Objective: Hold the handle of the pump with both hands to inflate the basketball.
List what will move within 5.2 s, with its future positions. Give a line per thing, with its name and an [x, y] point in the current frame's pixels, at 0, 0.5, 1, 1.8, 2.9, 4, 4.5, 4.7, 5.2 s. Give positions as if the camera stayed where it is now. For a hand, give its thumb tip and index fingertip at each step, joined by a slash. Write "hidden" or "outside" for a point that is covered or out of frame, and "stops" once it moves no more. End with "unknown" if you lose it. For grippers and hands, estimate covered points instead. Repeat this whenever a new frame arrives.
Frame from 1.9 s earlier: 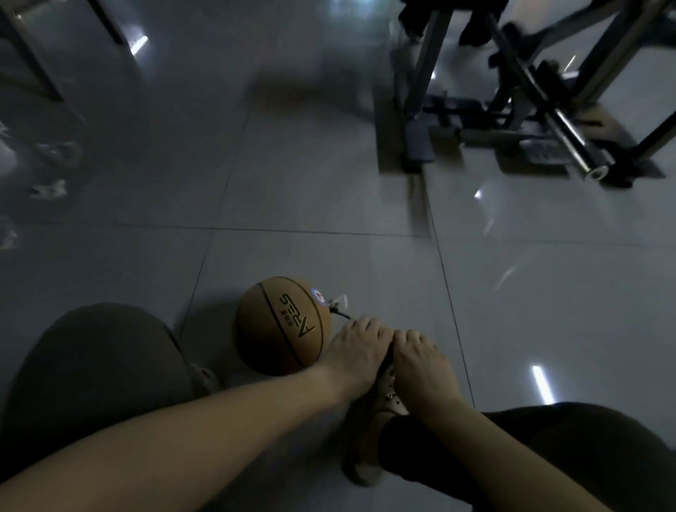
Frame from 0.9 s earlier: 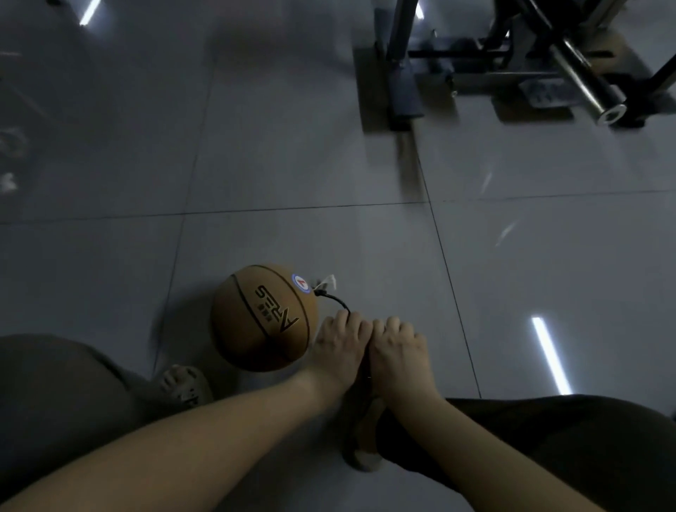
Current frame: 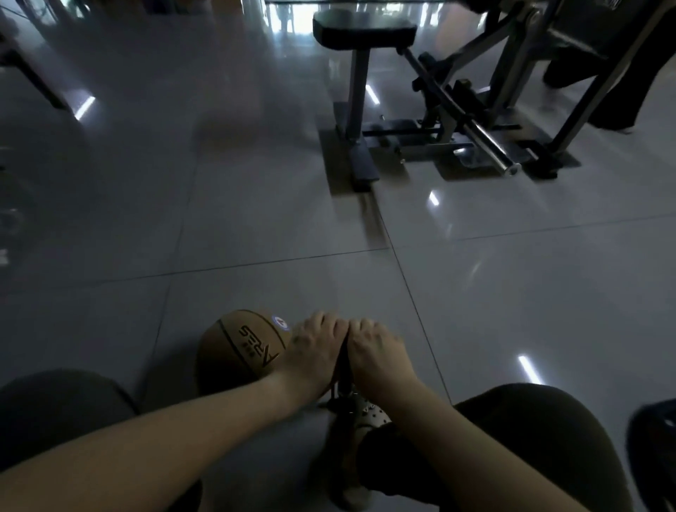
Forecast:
black air pump with hose: [343, 366] [347, 384] [341, 355] [344, 397] [344, 395] [345, 387] [349, 380] [342, 355] [344, 379]
left hand: [334, 349]/[338, 339] [338, 388]/[342, 370] [335, 311]/[338, 305] [336, 377]/[339, 366] [338, 382]/[338, 367] [339, 377]/[342, 362] [346, 367]/[347, 349] [337, 323]/[344, 303] [340, 367]/[341, 354]
right hand: [347, 340]/[348, 337] [351, 372]/[353, 369] [352, 313]/[362, 313] [354, 374]/[355, 375] [351, 381]/[356, 378] [353, 374]/[355, 372] [356, 372]/[353, 361] [352, 325]/[355, 314] [353, 358]/[352, 356]

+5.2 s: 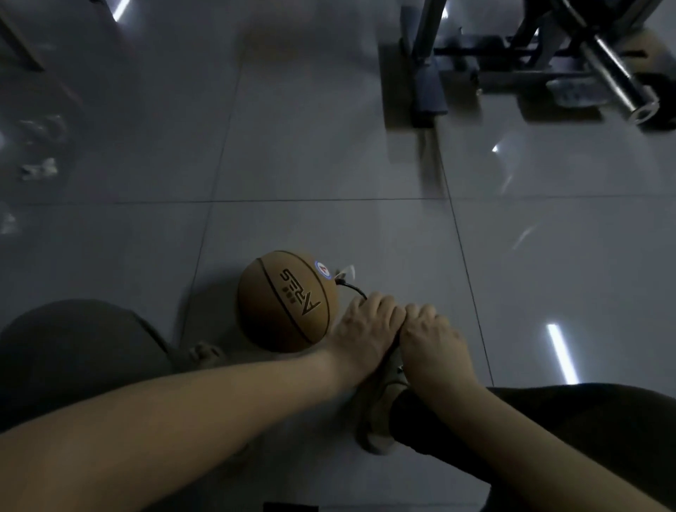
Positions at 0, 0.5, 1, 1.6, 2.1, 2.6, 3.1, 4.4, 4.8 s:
black air pump with hose: [394, 346] [398, 345] [402, 341] [388, 353] [396, 319] [389, 348] [404, 322] [400, 325] [405, 342]
left hand: [390, 332]/[394, 319] [391, 331]/[394, 318] [397, 317]/[396, 309] [380, 349]/[386, 326] [387, 291]/[392, 283] [384, 339]/[386, 323] [399, 299]/[407, 277] [388, 302]/[399, 287] [395, 327]/[396, 319]
right hand: [408, 326]/[406, 323] [407, 342]/[404, 327] [415, 325]/[411, 317] [400, 334]/[399, 327] [404, 288]/[411, 285] [395, 330]/[399, 331] [418, 299]/[420, 289] [416, 302]/[421, 299] [409, 334]/[409, 329]

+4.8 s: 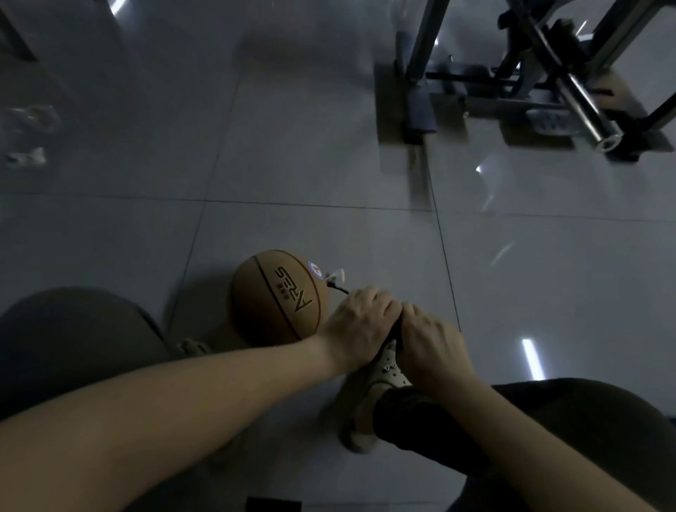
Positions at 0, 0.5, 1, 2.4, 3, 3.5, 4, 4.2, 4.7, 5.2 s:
black air pump with hose: [393, 338] [382, 349] [380, 341] [345, 326] [388, 340] [391, 324] [370, 348] [373, 348] [394, 317] [378, 360]
left hand: [386, 322]/[387, 315] [374, 332]/[377, 327] [286, 297]/[285, 268] [262, 291]/[245, 271] [369, 358]/[380, 325] [392, 302]/[396, 291] [368, 334]/[373, 319] [370, 337]/[374, 325] [395, 291]/[393, 285] [377, 331]/[377, 328]
right hand: [398, 329]/[398, 324] [387, 335]/[387, 329] [321, 318]/[323, 278] [266, 291]/[286, 263] [397, 351]/[392, 341] [408, 310]/[404, 302] [376, 337]/[384, 322] [378, 335]/[383, 321] [419, 303]/[417, 299] [394, 353]/[396, 345]

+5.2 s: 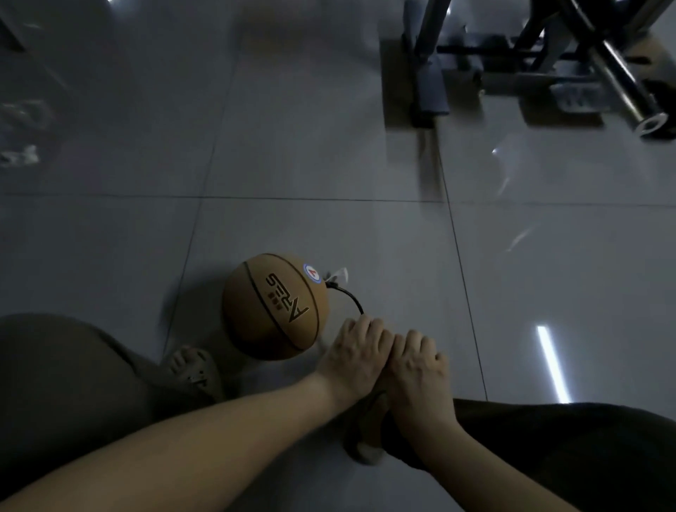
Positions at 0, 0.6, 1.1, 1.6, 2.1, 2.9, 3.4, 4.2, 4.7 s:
black air pump with hose: [384, 374] [399, 330] [391, 365] [381, 350] [398, 336] [382, 360] [403, 337] [380, 380] [376, 342]
left hand: [382, 348]/[382, 345] [394, 301]/[404, 290] [387, 340]/[387, 336] [375, 332]/[379, 327] [395, 315]/[395, 304] [376, 347]/[379, 334] [410, 316]/[406, 305] [378, 344]/[378, 344] [355, 329]/[355, 301]
right hand: [401, 373]/[403, 364] [423, 310]/[427, 304] [411, 359]/[411, 353] [394, 338]/[393, 330] [416, 324]/[415, 319] [392, 346]/[394, 339] [443, 337]/[435, 324] [396, 364]/[400, 359] [374, 331]/[380, 320]

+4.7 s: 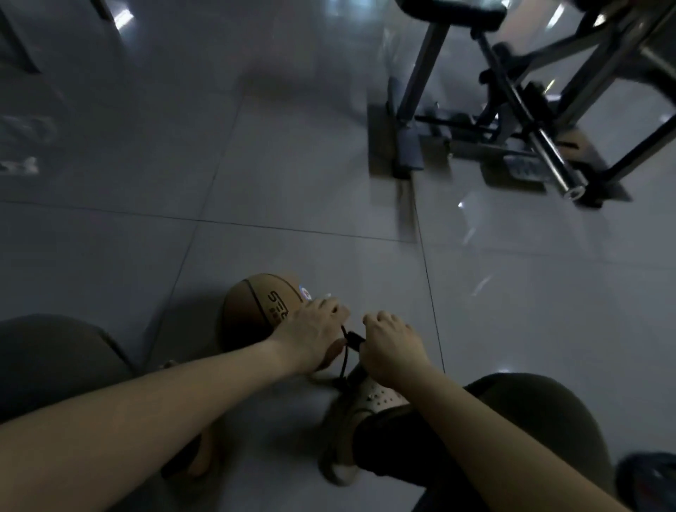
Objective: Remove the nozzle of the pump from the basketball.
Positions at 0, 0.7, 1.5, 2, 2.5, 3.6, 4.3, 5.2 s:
brown basketball: [266, 320] [262, 328] [252, 376] [248, 378] [249, 380] [241, 385] [243, 382] [243, 378]
black air pump with hose: [359, 357] [372, 370] [377, 368] [373, 366] [374, 366] [366, 368] [362, 363] [362, 363]
left hand: [345, 337]/[345, 314] [291, 312]/[265, 288] [287, 324]/[278, 320] [291, 329]/[281, 322] [291, 333]/[286, 322] [257, 322]/[259, 320] [232, 326]/[239, 324] [263, 336]/[268, 333]
right hand: [362, 339]/[367, 331] [329, 297]/[325, 296] [307, 313]/[304, 321] [283, 316]/[296, 331] [287, 320]/[296, 325] [297, 312]/[302, 300] [251, 322]/[252, 327] [278, 334]/[287, 349]

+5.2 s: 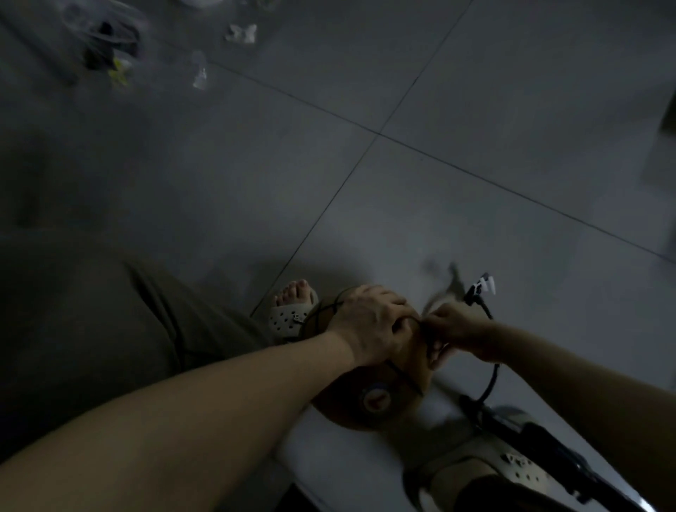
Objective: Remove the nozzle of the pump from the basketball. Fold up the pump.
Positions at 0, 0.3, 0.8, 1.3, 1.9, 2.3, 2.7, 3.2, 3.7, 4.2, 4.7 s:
brown basketball: [365, 364] [362, 363] [364, 359] [366, 353] [358, 344] [360, 334] [365, 334] [385, 327] [388, 318] [417, 286] [417, 286]
metal inflation needle: hidden hidden hidden hidden hidden hidden [460, 289] [488, 291] [522, 295] [567, 299] [673, 310]
left hand: [406, 321]/[411, 316] [402, 327]/[409, 317] [406, 325]/[412, 318] [434, 333]/[414, 316] [419, 354]/[415, 311] [416, 346]/[420, 311] [424, 338]/[421, 306] [419, 294]/[393, 259] [421, 304]/[380, 253] [506, 323]/[498, 316] [545, 330]/[543, 336]
right hand: [423, 321]/[426, 344] [422, 329]/[419, 351] [427, 331]/[424, 348] [429, 327]/[426, 342] [420, 324]/[411, 342] [423, 325]/[411, 339] [467, 286]/[453, 298] [444, 318]/[446, 327] [454, 307]/[452, 319] [588, 313]/[575, 304] outside/[675, 313]

